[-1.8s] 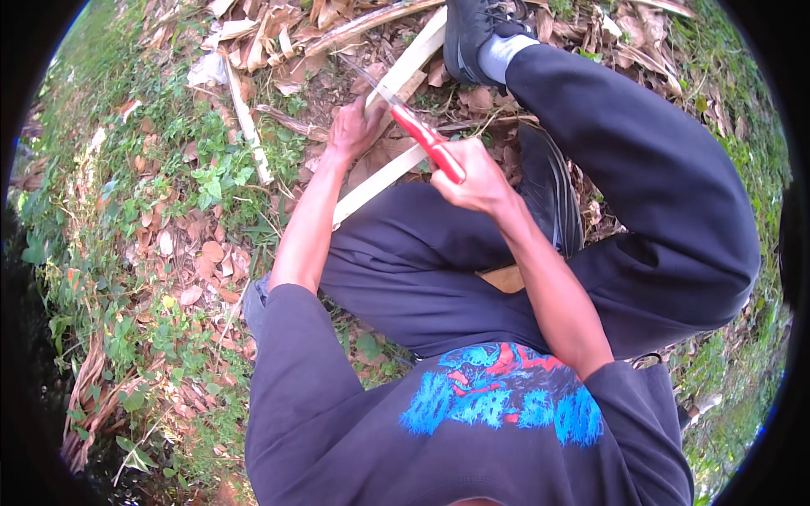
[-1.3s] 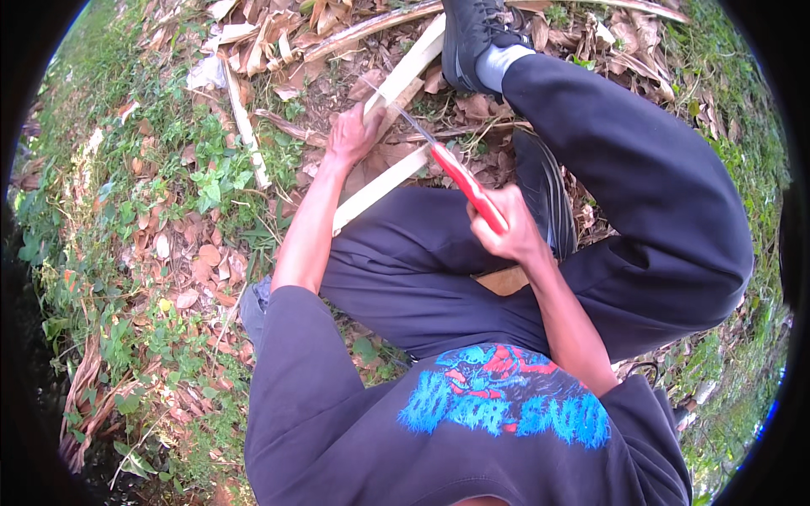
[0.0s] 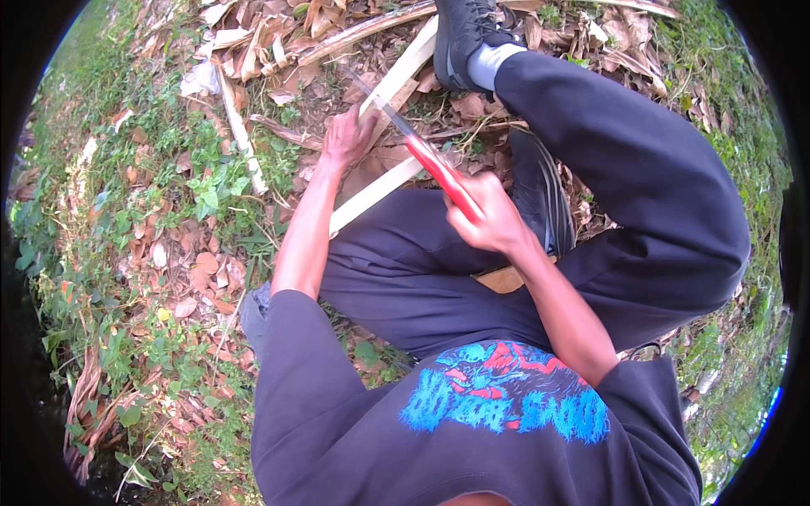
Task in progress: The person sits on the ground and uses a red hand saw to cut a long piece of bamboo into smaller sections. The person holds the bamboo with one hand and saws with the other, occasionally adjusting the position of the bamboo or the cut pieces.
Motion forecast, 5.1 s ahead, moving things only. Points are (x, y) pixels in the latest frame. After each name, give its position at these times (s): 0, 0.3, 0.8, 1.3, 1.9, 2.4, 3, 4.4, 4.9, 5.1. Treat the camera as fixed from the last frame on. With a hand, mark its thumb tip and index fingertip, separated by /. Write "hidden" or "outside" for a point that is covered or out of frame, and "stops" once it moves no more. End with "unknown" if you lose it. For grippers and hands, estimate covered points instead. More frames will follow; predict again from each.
red-handled hand saw: (420, 149) (395, 119) (419, 146) (426, 146) (421, 142) (446, 159) (507, 166) (603, 233) (527, 144) (525, 137)
long pale bamboo strip with U-shaped end: (396, 76) (393, 72) (392, 76) (389, 81) (388, 81) (393, 79) (386, 75) (304, 87) (370, 111) (370, 117)
left hand: (376, 114)/(359, 114) (375, 113)/(359, 112) (372, 109)/(358, 108) (376, 109)/(360, 112) (371, 114)/(357, 113) (374, 112)/(361, 114) (370, 111)/(353, 96) (299, 154)/(279, 137) (356, 147)/(344, 131) (366, 210)/(347, 193)
right hand: (458, 206)/(466, 204) (433, 167)/(442, 167) (449, 200)/(453, 195) (458, 203)/(462, 198) (452, 193)/(458, 190) (479, 221)/(482, 216) (540, 251)/(538, 248) (628, 362)/(601, 334) (584, 263)/(559, 245) (581, 244)/(556, 229)

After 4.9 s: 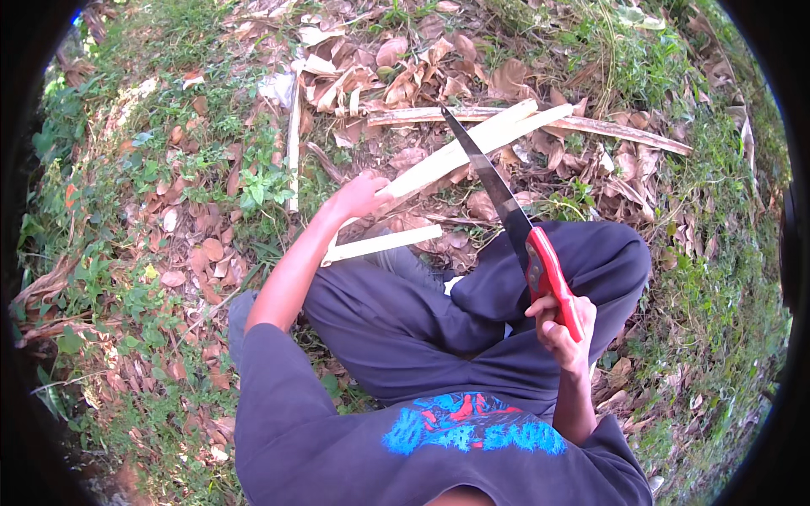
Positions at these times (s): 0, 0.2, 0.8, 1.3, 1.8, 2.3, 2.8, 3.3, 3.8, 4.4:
red-handled hand saw: (526, 235) (527, 231) (457, 119) (463, 125) (483, 170) (486, 210) (472, 222) (453, 222) (448, 228) (460, 236)
long pale bamboo strip with U-shaped end: (411, 180) (413, 184) (401, 198) (409, 195) (420, 174) (422, 167) stops
left hand: (390, 203)/(384, 187) (383, 256)/(371, 237) (368, 223)/(359, 211) (406, 224)/(392, 202) (399, 194)/(395, 181) (396, 177)/(406, 165) (426, 190)/(411, 166) stops
right hand: (547, 328)/(531, 313) (548, 315)/(531, 303) (452, 160)/(457, 159) (462, 168)/(465, 166) (479, 201)/(480, 201) (495, 263)/(489, 257) (478, 275)/(474, 268) (457, 272)/(455, 264) (458, 278)/(454, 272) (466, 281)/(472, 287)

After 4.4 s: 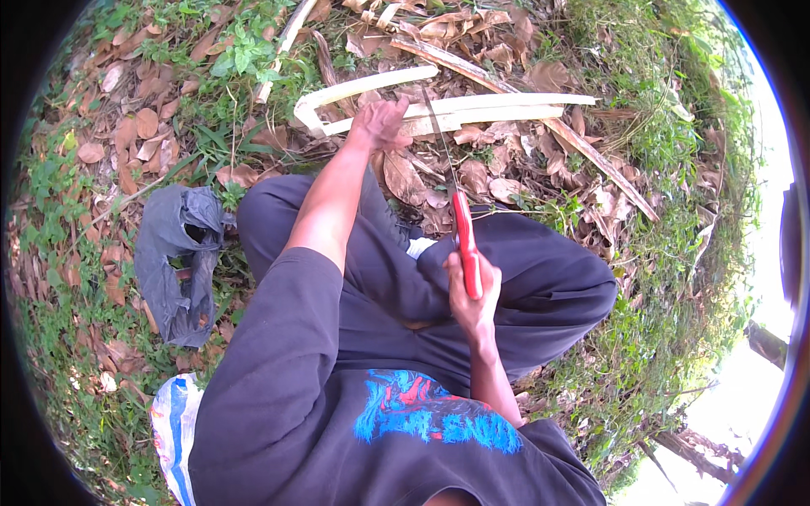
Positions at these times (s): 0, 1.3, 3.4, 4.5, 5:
red-handled hand saw: (459, 202) (443, 168) (452, 197) (473, 213) (508, 235)
long pale bamboo strip with U-shaped end: (420, 110) (425, 106) (421, 106) (449, 120) (461, 103)
left hand: (407, 139)/(401, 101) (401, 135)/(395, 105) (403, 137)/(400, 97) (431, 129)/(414, 103) (437, 105)/(418, 98)
right hand: (452, 253)/(453, 261) (436, 215)/(436, 219) (440, 236)/(442, 245) (458, 257)/(459, 264) (480, 292)/(477, 298)

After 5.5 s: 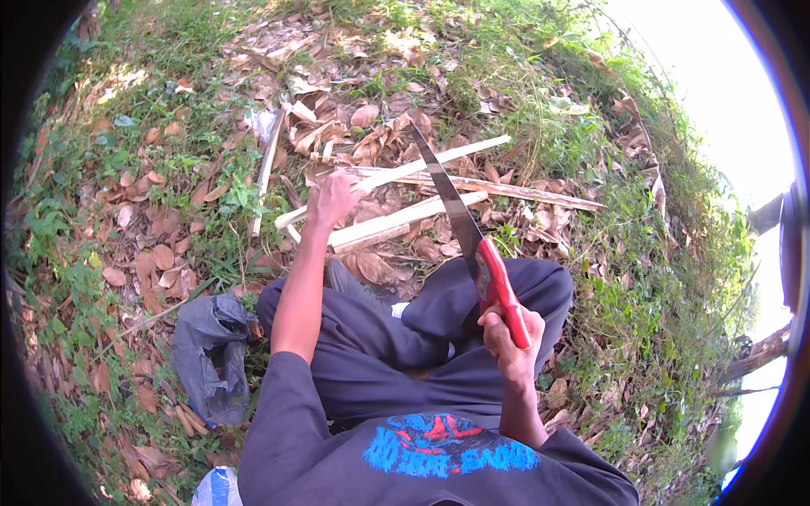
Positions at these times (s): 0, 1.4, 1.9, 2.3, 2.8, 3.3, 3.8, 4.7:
red-handled hand saw: (473, 243) (456, 268) (461, 268) (471, 247) (460, 262) (455, 255) (438, 258) (419, 261)
long pale bamboo strip with U-shaped end: (377, 180) (392, 205) (376, 219) (381, 219) (368, 208) (370, 218) (375, 216) (377, 214)
left hand: (361, 191)/(354, 182) (381, 216)/(366, 216) (357, 202)/(344, 206) (384, 275)/(389, 262) (352, 218)/(349, 205) (356, 222)/(355, 218) (361, 223)/(358, 216) (370, 241)/(361, 212)
right hand: (488, 316)/(481, 322) (464, 327)/(460, 328) (471, 326)/(466, 319) (475, 310)/(469, 296) (467, 316)/(459, 305) (461, 310)/(455, 299) (443, 308)/(437, 297) (428, 306)/(422, 297)

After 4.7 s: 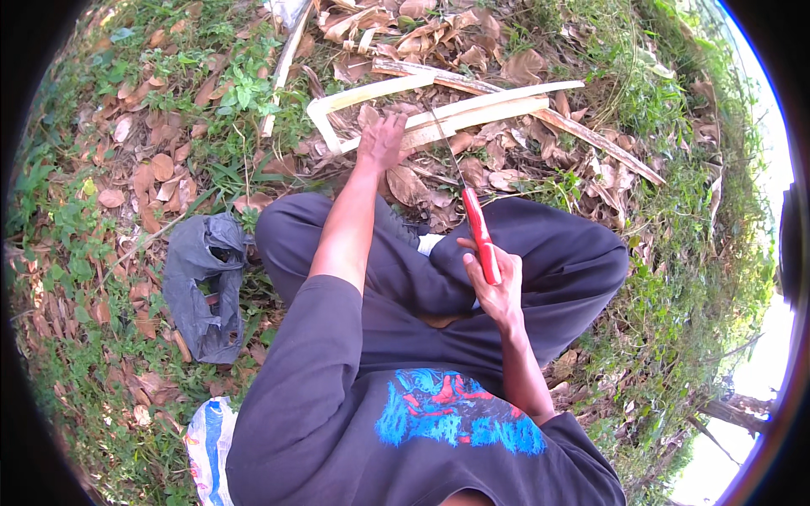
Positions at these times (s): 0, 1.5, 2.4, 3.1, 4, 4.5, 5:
left hand: (409, 151)/(403, 116) (421, 149)/(404, 115) (416, 147)/(411, 118) (420, 131)/(408, 120) stops
right hand: (468, 257)/(462, 243) (474, 273)/(470, 260) (469, 269)/(464, 257) (472, 263)/(463, 254) (478, 246)/(468, 250) (470, 258)/(465, 255) (471, 257)/(466, 255)

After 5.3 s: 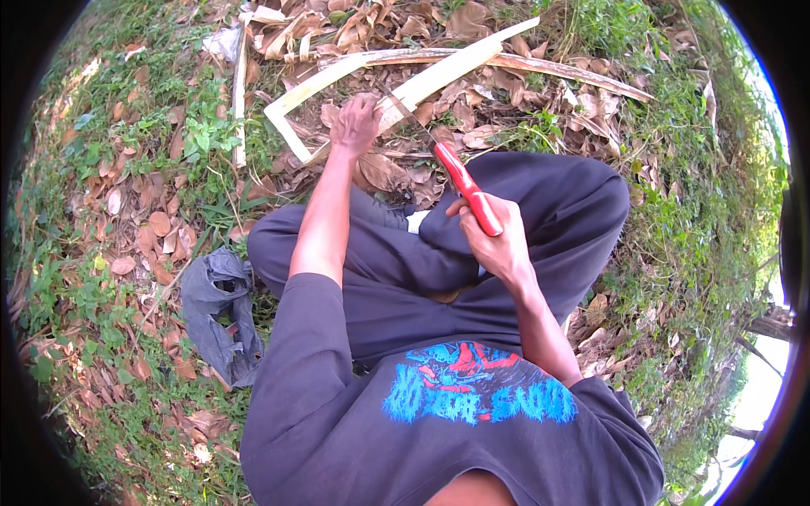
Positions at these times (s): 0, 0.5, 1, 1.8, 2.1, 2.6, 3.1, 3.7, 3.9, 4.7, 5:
red-handled hand saw: (443, 154) (442, 164) (434, 172) (444, 156) (440, 168) (418, 151) (446, 150) (445, 168) (440, 165) (431, 163) (436, 176)
long pale bamboo strip with U-shaped end: (396, 99) (397, 99) (399, 102) (399, 102) (396, 101) (400, 102) (408, 104) (411, 110) (409, 112) stops
left hand: (382, 111)/(376, 98) (381, 113)/(376, 101) (386, 114)/(379, 101) (384, 113)/(377, 101) (384, 115)/(377, 102) (383, 117)/(377, 103) (396, 128)/(381, 101) (397, 123)/(385, 116) (401, 125)/(387, 113) (409, 136)/(377, 97) (408, 135)/(377, 103)
right hand: (465, 215)/(458, 215) (460, 224)/(453, 221) (454, 228)/(446, 225) (464, 215)/(456, 215) (458, 220)/(453, 221) (434, 201)/(436, 201) (465, 202)/(458, 201) (457, 221)/(453, 222) (454, 218)/(447, 218) (444, 214)/(436, 215) (446, 227)/(441, 226)

